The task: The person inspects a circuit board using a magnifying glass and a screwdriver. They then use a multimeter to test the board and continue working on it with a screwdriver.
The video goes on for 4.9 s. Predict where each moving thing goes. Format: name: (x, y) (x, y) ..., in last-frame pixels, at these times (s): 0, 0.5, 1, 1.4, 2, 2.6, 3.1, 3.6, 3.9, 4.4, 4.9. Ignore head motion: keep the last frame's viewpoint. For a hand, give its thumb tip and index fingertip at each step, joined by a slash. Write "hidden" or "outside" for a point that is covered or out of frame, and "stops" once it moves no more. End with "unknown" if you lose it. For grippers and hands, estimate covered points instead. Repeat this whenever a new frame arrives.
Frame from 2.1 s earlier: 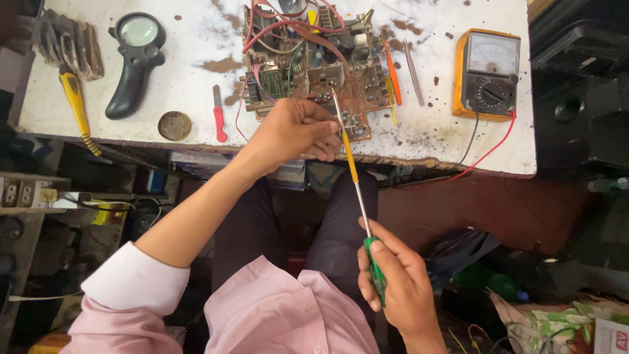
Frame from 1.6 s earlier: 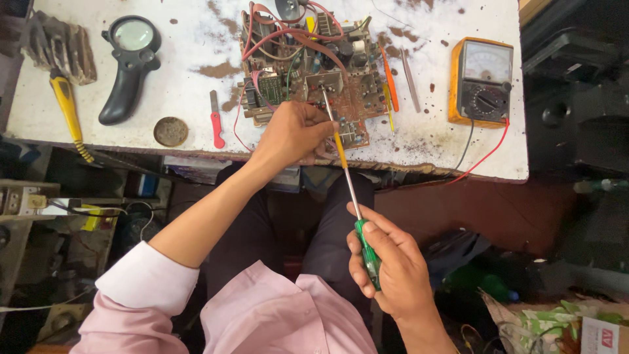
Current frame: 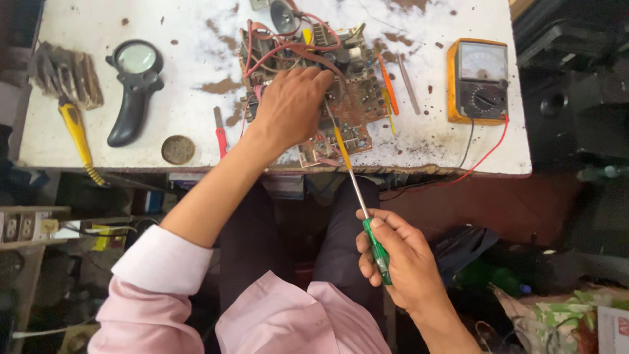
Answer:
long screwdriver with green handle and yellow sleeve: (357, 189) (359, 185) (376, 195) (379, 199) (384, 192) (377, 205) (373, 205) (377, 205) (378, 204) (382, 196) (375, 197)
left hand: (316, 105)/(322, 79) (316, 103)/(316, 86) (321, 105)/(326, 84) (328, 101)/(333, 93) (320, 77)/(326, 72) (319, 83)/(324, 83) (321, 89)/(325, 89) (323, 92)/(328, 93) (324, 92)/(331, 95) (306, 98)/(314, 79) (308, 94)/(313, 85)
right hand: (376, 222)/(360, 217) (378, 219)/(363, 216) (400, 233)/(379, 227) (408, 239)/(386, 231) (413, 255)/(395, 237) (412, 257)/(388, 242) (408, 254)/(385, 240) (410, 256)/(390, 241) (395, 260)/(396, 233) (403, 255)/(399, 232) (395, 253)/(390, 230)

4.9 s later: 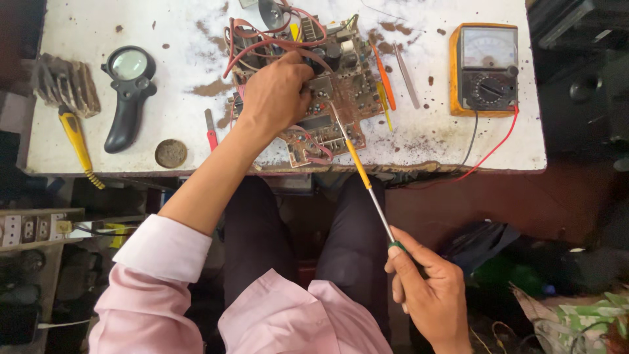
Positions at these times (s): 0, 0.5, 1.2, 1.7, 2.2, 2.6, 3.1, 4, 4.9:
long screwdriver with green handle and yellow sleeve: (372, 196) (358, 186) (356, 183) (355, 181) (354, 181) (347, 183) (346, 187) (346, 186) (342, 190)
left hand: (304, 91)/(308, 81) (306, 93)/(304, 88) (306, 93)/(304, 89) (306, 93)/(303, 88) (306, 95)/(304, 86) (306, 99)/(305, 86) (308, 98)/(304, 91) (305, 100)/(301, 89) (299, 90)/(319, 93)
right hand: (393, 254)/(389, 230) (381, 239)/(373, 219) unknown

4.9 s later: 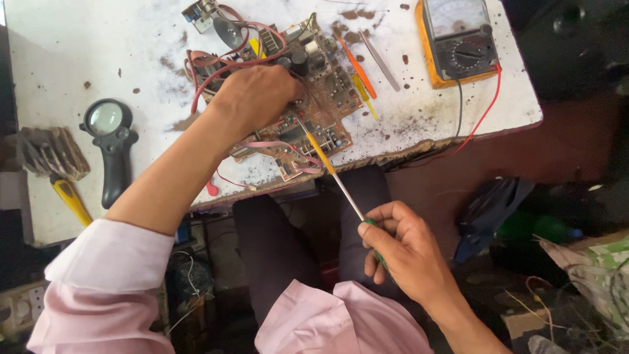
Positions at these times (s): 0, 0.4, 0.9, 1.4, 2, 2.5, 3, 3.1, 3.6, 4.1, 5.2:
long screwdriver with green handle and yellow sleeve: (343, 189) (343, 191) (342, 190) (339, 191) (339, 192) (335, 195) (333, 196) (333, 196) (339, 193) (340, 194) (346, 189)
left hand: (277, 99)/(297, 96) (276, 101)/(297, 95) (275, 100)/(299, 93) (269, 95)/(277, 83) (279, 107)/(277, 91) (277, 106)/(277, 94) (276, 105)/(272, 100) (276, 105)/(272, 99) (277, 103)/(272, 97) stops
right hand: (364, 228)/(367, 223) (361, 232)/(365, 227) (364, 226)/(366, 225) (357, 231)/(363, 225) (363, 227)/(356, 236) (354, 236)/(350, 243) (348, 239)/(357, 230) (348, 240)/(359, 229) (355, 231)/(364, 217) (359, 228)/(357, 236) (363, 229)/(371, 211)

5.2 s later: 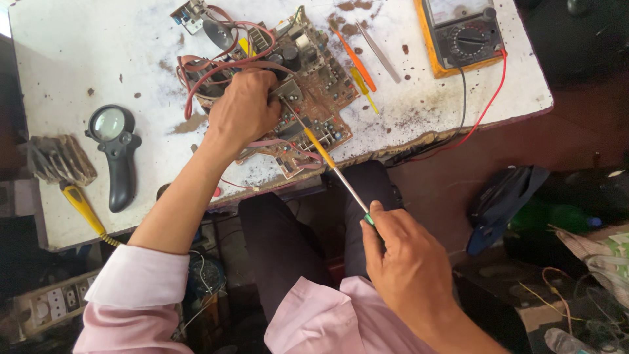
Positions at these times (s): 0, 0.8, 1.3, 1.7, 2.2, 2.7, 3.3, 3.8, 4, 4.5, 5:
long screwdriver with green handle and yellow sleeve: (347, 186) (344, 190) (342, 191) (342, 190) (341, 190) (334, 191) (342, 192) (344, 193) (344, 195) (343, 191) (349, 189)
left hand: (273, 99)/(272, 91) (272, 100)/(272, 87) (272, 100)/(271, 92) (273, 100)/(271, 93) (271, 100)/(271, 93) (270, 100)/(268, 96) (279, 108)/(275, 88) (282, 111)/(291, 102) (282, 109)/(288, 105) (280, 106)/(289, 103) (279, 105)/(288, 85)
right hand: (365, 225)/(373, 207) (362, 227)/(372, 219) (360, 227)/(369, 217) (357, 227)/(368, 216) (356, 225)/(367, 216) (352, 223)/(355, 229) (373, 211)/(367, 222) (370, 210)/(368, 230) (362, 218)/(364, 232) (368, 212)/(351, 220) (368, 225)/(376, 208)

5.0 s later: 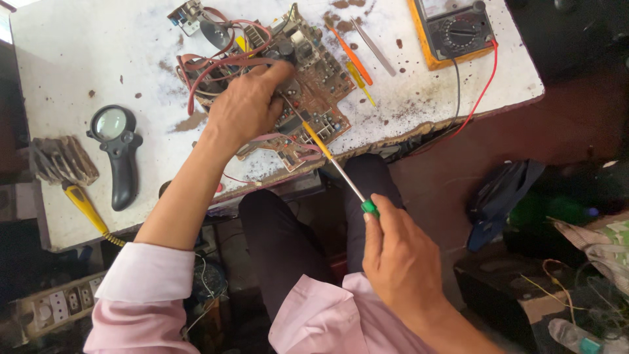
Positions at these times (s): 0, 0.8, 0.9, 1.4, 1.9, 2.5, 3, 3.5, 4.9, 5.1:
long screwdriver with green handle and yellow sleeve: (348, 181) (347, 179) (348, 181) (348, 179) (379, 156) (385, 141) (381, 131) (377, 121) (353, 166) (357, 166)
left hand: (277, 102)/(285, 82) (277, 101)/(271, 88) (277, 102)/(270, 89) (277, 99)/(274, 86) (297, 76)/(303, 74) (308, 65)/(313, 70) (308, 56)/(313, 58) (305, 59)/(312, 61) (279, 93)/(283, 80) (278, 92)/(283, 80)
right hand: (368, 216)/(375, 199) (368, 216)/(367, 218) (374, 211)/(365, 221) (365, 218)/(372, 208) (390, 181)/(395, 179) (374, 170)/(382, 170) unknown

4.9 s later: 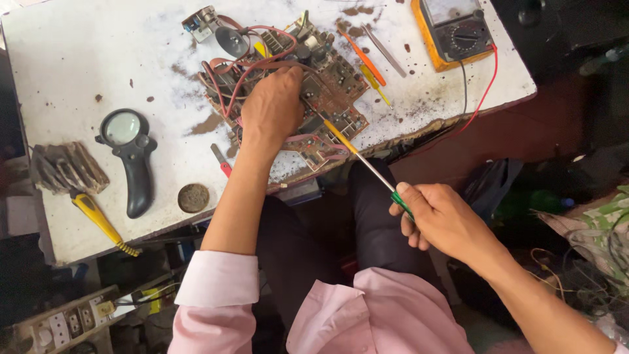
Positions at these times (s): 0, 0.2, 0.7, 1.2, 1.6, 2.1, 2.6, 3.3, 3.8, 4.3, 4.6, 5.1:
long screwdriver with green handle and yellow sleeve: (368, 164) (374, 162) (367, 162) (371, 164) (371, 165) (371, 163) (367, 168) (363, 165) (471, 74) outside outside outside
left hand: (290, 96)/(294, 84) (289, 96)/(293, 85) (291, 100)/(293, 84) (289, 97)/(296, 82) (298, 91)/(297, 85) (323, 83)/(301, 79) (324, 86)/(304, 83) (322, 86)/(301, 81) (367, 91)/(302, 73) (367, 130)/(304, 72) (374, 165)/(323, 95) (342, 156)/(337, 119)
right hand: (398, 188)/(398, 215) (400, 199)/(418, 185) (394, 201)/(406, 193) (405, 181)/(391, 208) (393, 201)/(399, 181) (393, 196)/(395, 178) (399, 191)/(385, 202) (397, 182)/(381, 200) (478, 110)/(467, 113) (412, 21)/(420, 20) (398, 15)/(406, 9) (406, 45)/(411, 35)

